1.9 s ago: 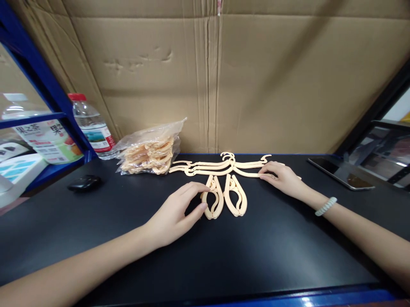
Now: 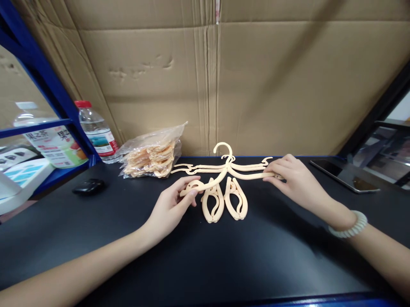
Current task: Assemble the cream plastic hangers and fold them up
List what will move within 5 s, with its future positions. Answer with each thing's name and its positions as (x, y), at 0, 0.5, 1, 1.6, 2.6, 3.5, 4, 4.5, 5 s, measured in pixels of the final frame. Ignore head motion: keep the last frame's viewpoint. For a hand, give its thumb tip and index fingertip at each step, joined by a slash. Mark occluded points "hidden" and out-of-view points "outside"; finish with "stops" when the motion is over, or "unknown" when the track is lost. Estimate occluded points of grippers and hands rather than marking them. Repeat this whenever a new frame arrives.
cream folding plastic hanger: (227, 170) (224, 170) (224, 169) (224, 169) (230, 215) (227, 219) (228, 223) (249, 194) (259, 194)
left hand: (198, 189)/(200, 180) (197, 188)/(199, 177) (196, 188)/(199, 178) (196, 187)/(198, 177) (210, 200)/(207, 182) (216, 208)/(218, 198) (219, 208)/(218, 201) (210, 206)/(213, 195) (208, 214)/(219, 210)
right hand: (264, 177)/(264, 177) (265, 178)/(263, 179) (262, 179)/(258, 167) (261, 178)/(256, 169) (250, 193)/(252, 189) (255, 259)/(222, 214) (255, 264)/(221, 213) (253, 197)/(239, 184) (255, 196)/(250, 192)

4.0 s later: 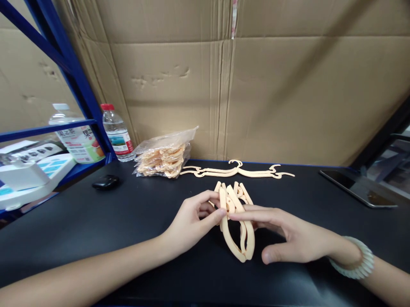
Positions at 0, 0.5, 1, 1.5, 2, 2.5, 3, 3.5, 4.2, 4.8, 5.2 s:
cream folding plastic hanger: (238, 226) (258, 200) (267, 201) (264, 206) (261, 204) stops
cream folding plastic hanger: (237, 172) (237, 172) (237, 172) (237, 172) (237, 172) (237, 172) (243, 167) (242, 165) (235, 172) stops
left hand: (229, 211)/(228, 204) (220, 208)/(223, 198) (218, 216)/(228, 213) (213, 224)/(227, 217) (212, 214)/(222, 209) (211, 205)/(217, 203) (208, 202)/(214, 199) (204, 192)/(200, 175) (208, 191)/(209, 184) stops
right hand: (263, 266)/(231, 216) (262, 203)/(248, 189) (263, 203)/(258, 198) (272, 233)/(256, 201) (269, 190)/(265, 171) (270, 183)/(265, 177) (273, 177)/(273, 178) (275, 177)/(278, 179) (273, 183)/(269, 180) (278, 179)/(272, 177) (272, 183)/(270, 165)

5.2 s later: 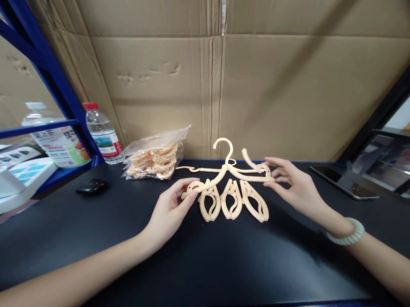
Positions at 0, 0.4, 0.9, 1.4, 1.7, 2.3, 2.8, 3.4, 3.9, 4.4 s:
cream folding plastic hanger: (227, 168) (228, 197) (229, 219) (232, 215) (235, 225) (264, 188) (274, 195) (275, 200) stops
left hand: (201, 190)/(201, 182) (194, 186)/(187, 171) (214, 200)/(213, 194) (219, 209)/(219, 195) (223, 214)/(223, 200) (215, 209)/(217, 197) (208, 202)/(210, 194) (209, 200)/(210, 194) (209, 202)/(211, 196) (209, 200)/(210, 197)
right hand: (266, 181)/(263, 163) (268, 182)/(260, 175) (253, 210)/(246, 211) (252, 231)/(230, 208) (253, 248)/(228, 223) (263, 182)/(256, 183) (268, 190)/(277, 195) (277, 174)/(269, 170) (272, 174)/(261, 168) (272, 172)/(270, 175)

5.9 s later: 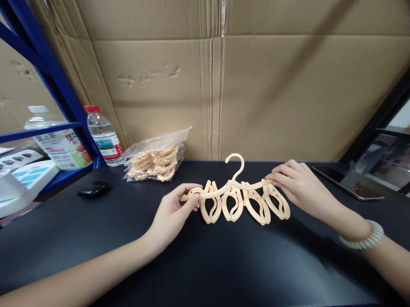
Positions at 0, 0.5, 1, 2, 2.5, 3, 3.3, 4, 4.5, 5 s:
cream folding plastic hanger: (257, 206) (257, 206) (257, 206) (257, 206) (257, 206) (257, 206) (257, 206) (256, 203) (249, 186) (246, 168)
cream folding plastic hanger: (277, 202) (277, 202) (277, 202) (277, 202) (277, 202) (277, 202) (277, 202) (276, 193) (269, 182) (262, 168)
cream folding plastic hanger: (231, 184) (234, 196) (226, 184) (226, 228) (227, 222) (217, 224) (186, 205) (191, 196) (191, 185) (199, 169)
cream folding plastic hanger: (211, 204) (211, 204) (211, 204) (211, 204) (211, 204) (211, 204) (211, 204) (211, 202) (211, 187) (215, 170)
cream folding plastic hanger: (233, 203) (233, 203) (233, 203) (233, 203) (233, 203) (233, 203) (233, 203) (233, 203) (232, 188) (232, 169)
left hand: (203, 194)/(204, 189) (201, 193)/(201, 188) (194, 187)/(192, 182) (218, 207)/(216, 201) (220, 211)/(218, 204) (217, 206)/(215, 194) (193, 183)/(189, 175) (217, 231)/(221, 201) (226, 217)/(225, 191) (227, 190)/(224, 173)
right hand: (273, 182)/(267, 181) (281, 181)/(267, 178) (274, 181)/(262, 171) (244, 223)/(240, 225) (245, 240)/(225, 221) (248, 254)/(236, 249) (259, 201)/(251, 206) (255, 234)/(241, 196) (243, 211)/(234, 186) (238, 182)/(233, 170)

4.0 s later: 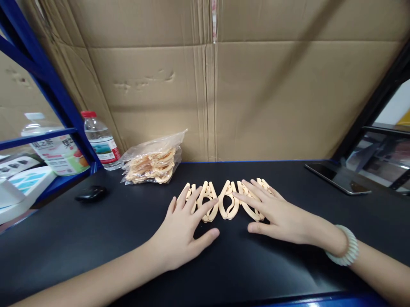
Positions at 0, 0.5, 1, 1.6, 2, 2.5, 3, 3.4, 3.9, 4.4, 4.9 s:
cream folding plastic hanger: (250, 201) (244, 185) (241, 168) stops
cream folding plastic hanger: (268, 191) (262, 181) (256, 168) (255, 168) (255, 168) (255, 168) (255, 168) (255, 168) (255, 170) (257, 172) (270, 179)
cream folding plastic hanger: (188, 196) (188, 186) (196, 170) stops
cream folding plastic hanger: (208, 201) (208, 188) (211, 171) stops
cream folding plastic hanger: (229, 200) (226, 187) (227, 169) stops
empty clear plastic bag: (154, 146) (154, 146) (154, 146) (154, 146) (154, 146) (158, 146) (215, 187) (237, 222) (238, 217) stops
left hand: (214, 229)/(217, 200) (222, 215)/(221, 191) (223, 190)/(221, 173) (206, 197)/(212, 196) (205, 194)/(212, 193) (167, 155)/(165, 141) (200, 205)/(210, 210) (204, 233)/(220, 232) (220, 239)/(240, 214) (221, 241)/(246, 221) (220, 235)/(248, 228)
right hand: (249, 231)/(236, 195) (238, 209)/(230, 186) (234, 182)/(229, 170) (247, 183)/(244, 187) (248, 187)/(244, 189) (249, 189)/(244, 189) (250, 189)/(245, 189) (258, 178)/(254, 183) (270, 176)/(249, 166) (275, 174)/(251, 165) (284, 182)/(269, 179)

